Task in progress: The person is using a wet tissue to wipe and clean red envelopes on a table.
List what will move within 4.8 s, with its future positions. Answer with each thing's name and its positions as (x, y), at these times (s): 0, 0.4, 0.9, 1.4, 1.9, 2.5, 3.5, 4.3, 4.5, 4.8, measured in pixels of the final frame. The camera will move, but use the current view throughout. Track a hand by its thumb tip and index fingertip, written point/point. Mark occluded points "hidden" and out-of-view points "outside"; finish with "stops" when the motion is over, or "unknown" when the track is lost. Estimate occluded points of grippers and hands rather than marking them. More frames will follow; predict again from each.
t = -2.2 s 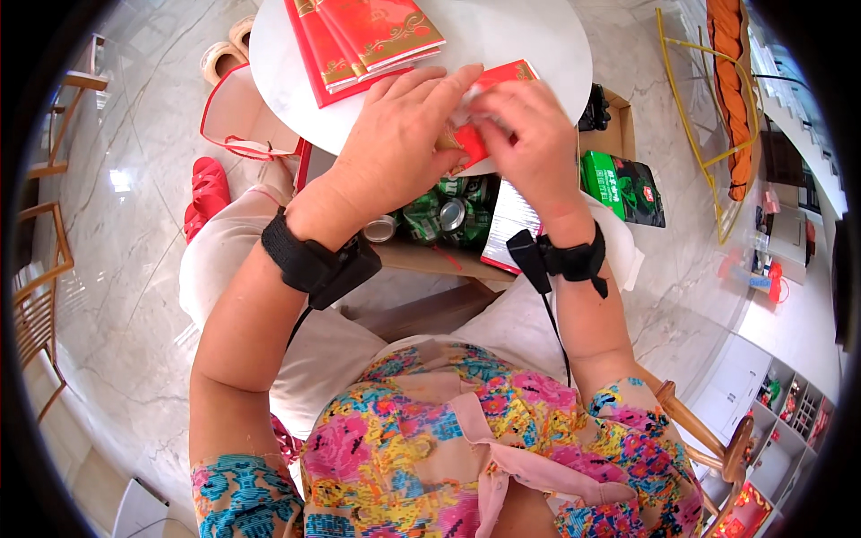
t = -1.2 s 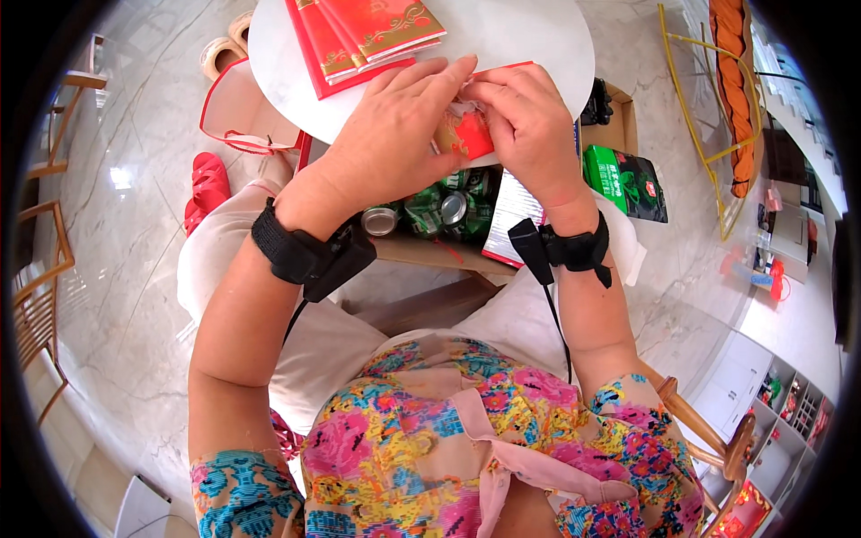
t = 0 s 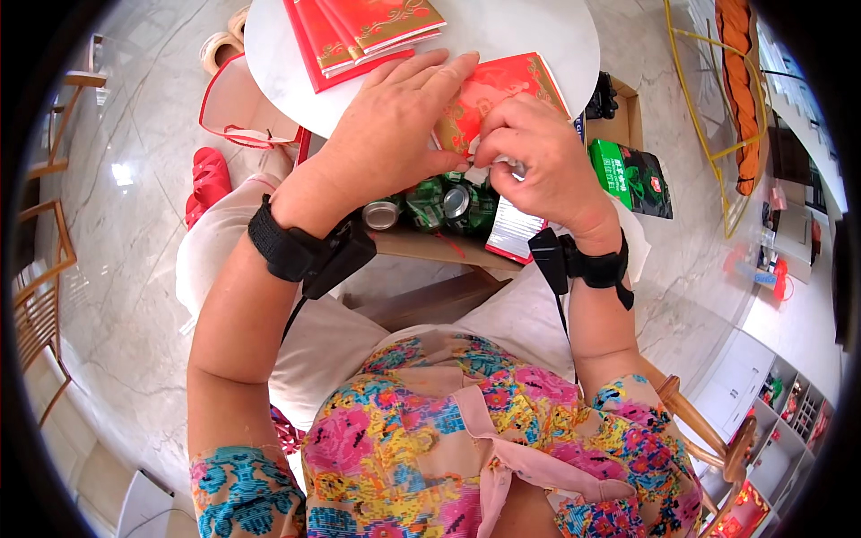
crumpled white wet tissue: (484, 161) (496, 97) (466, 107) (506, 79) (540, 77) (469, 128) (499, 142) (476, 114) (528, 89) (465, 129)
left hand: (451, 147)/(479, 51) (452, 149)/(481, 51) (456, 147)/(487, 49) (456, 149)/(484, 50) (463, 149)/(480, 71) stops
right hand: (503, 151)/(497, 151) (507, 99)/(501, 90) (489, 98)/(476, 85) (511, 83)/(503, 68) (535, 75)/(527, 64) (486, 124)/(479, 113) (509, 126)/(505, 119) (495, 109)/(488, 100) (523, 92)/(518, 81) (478, 122)/(469, 112)

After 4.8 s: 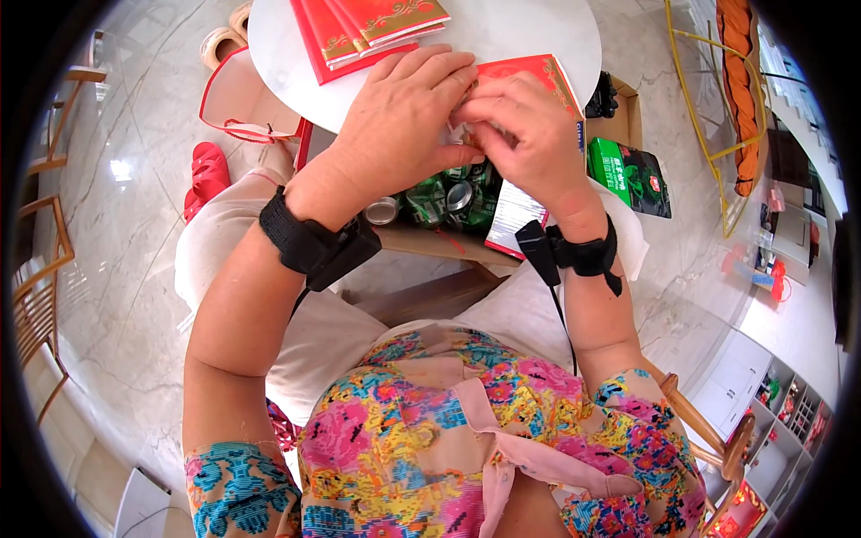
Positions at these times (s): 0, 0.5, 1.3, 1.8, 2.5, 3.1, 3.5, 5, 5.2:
crumpled white wet tissue: (465, 124) (505, 97) (479, 84) (473, 86) (520, 65) (496, 111) (557, 88) (556, 68) (500, 76)
left hand: (468, 144)/(479, 64) (470, 144)/(481, 64) (466, 145)/(478, 64) (467, 143)/(478, 63) (466, 143)/(478, 63) (465, 142)/(478, 63) (465, 141)/(479, 64) (467, 128)/(465, 83) (467, 116)/(471, 50)
right hand: (479, 117)/(469, 107) (516, 94)/(516, 77) (494, 109)/(486, 93) (484, 122)/(474, 105) (522, 92)/(511, 79) (524, 136)/(511, 127) (560, 105)/(552, 85) (568, 85)/(561, 62) (509, 106)/(495, 86)

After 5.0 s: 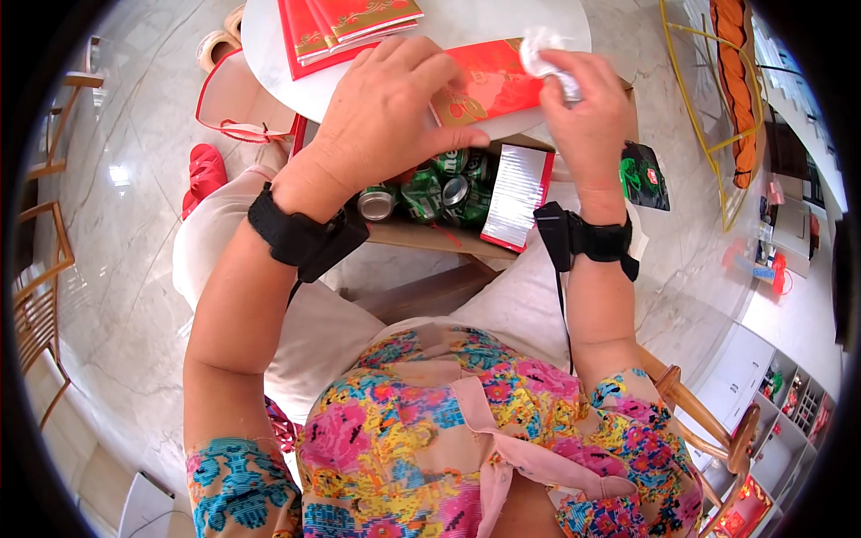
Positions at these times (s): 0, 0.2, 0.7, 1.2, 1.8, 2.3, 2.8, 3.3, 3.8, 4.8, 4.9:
crumpled white wet tissue: (543, 56) (487, 67) (489, 60) (480, 63) (469, 66) (455, 80) (497, 90) (567, 71) (548, 70) (545, 67) (532, 66)
red envelope with gold pattern: (487, 82) (488, 80) (483, 81) (490, 79) (490, 81) (492, 77) (479, 89) (476, 154) outside (364, 3) (364, 3)
red envelope with gold pattern: hidden hidden hidden hidden hidden hidden hidden hidden (407, 163) (481, 82) (487, 85)
left hand: (455, 119)/(452, 74) (456, 108)/(457, 42) (455, 107)/(457, 32) (449, 112)/(460, 28) (442, 111)/(463, 35) (443, 105)/(463, 37) (427, 114)/(456, 75) (422, 178)/(428, 140) (364, 48)/(362, 16) (439, 133)/(462, 132) (437, 131)/(459, 130)
right hand: (556, 73)/(548, 51) (497, 96)/(483, 77) (508, 87)/(493, 68) (460, 108)/(441, 99) (489, 90)/(475, 79) (481, 99)/(466, 90) (523, 105)/(512, 95) (579, 87)/(569, 74) (567, 88)/(553, 74) (576, 84)/(564, 64) (564, 85)/(550, 66)

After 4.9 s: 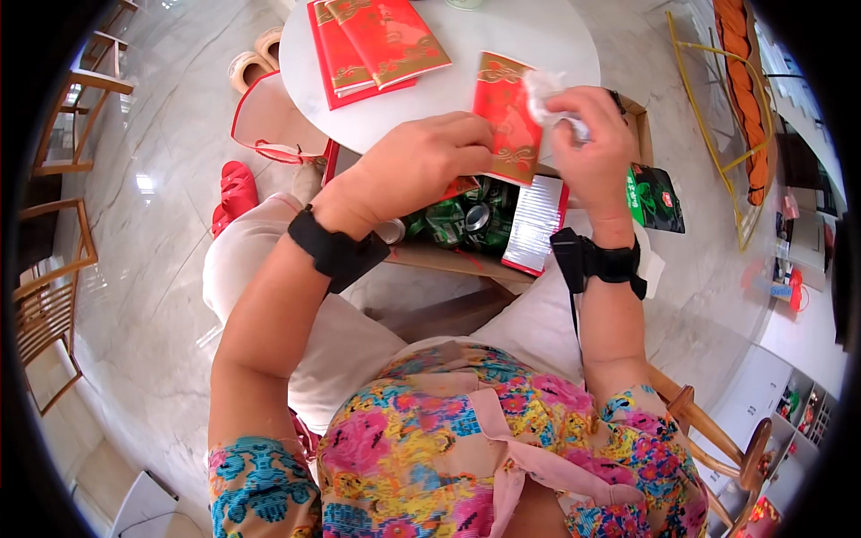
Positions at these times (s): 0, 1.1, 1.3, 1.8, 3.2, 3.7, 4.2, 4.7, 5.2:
crumpled white wet tissue: (548, 98) (526, 78) (477, 108) (474, 103) (511, 97) (536, 99) (531, 95) (523, 87) (502, 91)
left hand: (461, 160)/(482, 159) (455, 135)/(491, 74) (450, 139)/(489, 78) (446, 133)/(482, 74) (447, 134)/(480, 70) (449, 135)/(480, 70) (457, 143)/(480, 71) stops
right hand: (577, 115)/(563, 98) (530, 103)/(519, 87) (489, 124)/(477, 110) (481, 126)/(466, 108) (525, 119)/(516, 106) (531, 116)/(530, 106) (531, 113)/(528, 102) (535, 105)/(526, 97) (523, 113)/(509, 93)

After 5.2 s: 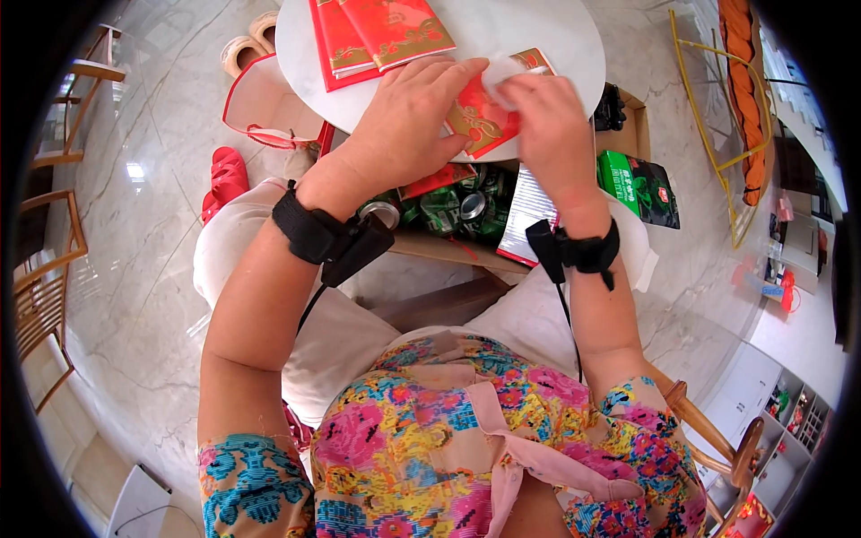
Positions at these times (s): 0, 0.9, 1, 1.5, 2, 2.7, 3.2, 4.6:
crumpled white wet tissue: (502, 78) (503, 87) (538, 81) (648, 75) (481, 88) (511, 66) (526, 74) (528, 87)
red envelope with gold pattern: (498, 104) (507, 103) (507, 107) (522, 86) (510, 98) (505, 102) stops
left hand: (456, 128)/(485, 57) (468, 121)/(462, 68) (469, 122)/(463, 78) (479, 102)/(490, 92) (476, 128)/(478, 51) (477, 127)/(479, 50) (476, 129)/(483, 47) (471, 138)/(473, 70)
right hand: (523, 102)/(509, 81) (515, 116)/(497, 101) (548, 104)/(536, 89) (633, 87)/(635, 70) (496, 118)/(483, 105) (523, 95)/(508, 70) (545, 93)/(531, 81) (530, 95)/(527, 86)

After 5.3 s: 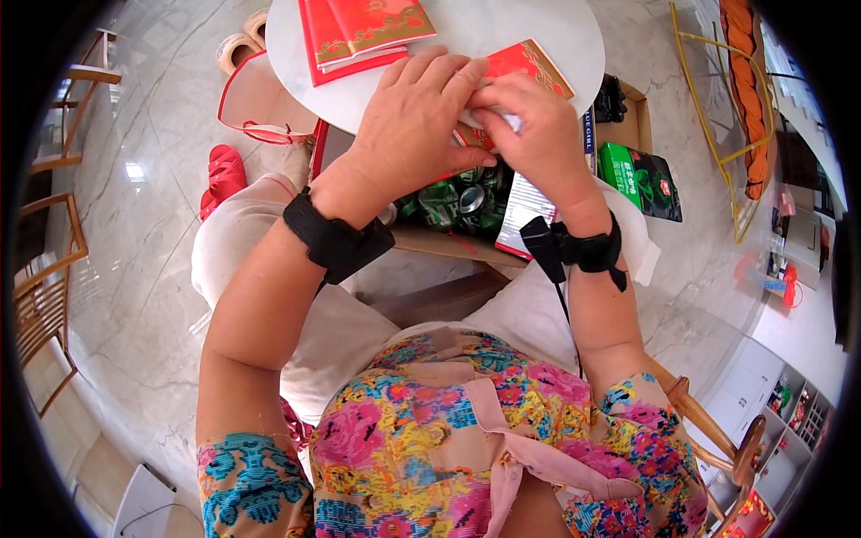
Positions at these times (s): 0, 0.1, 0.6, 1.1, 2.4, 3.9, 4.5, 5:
crumpled white wet tissue: (487, 116) (534, 72) (546, 71) (546, 73) (558, 83) (499, 115) (516, 104) (500, 72)
red envelope with gold pattern: (507, 94) (506, 98) (510, 104) hidden (507, 101) (502, 93) (501, 93) (506, 124)
right hand: (482, 103)/(477, 92) (526, 85)/(523, 74) (538, 71)/(536, 66) (540, 77)/(536, 72) (553, 88)/(551, 79) (513, 123)/(510, 114) (521, 120)/(517, 110) (512, 94)/(506, 79)

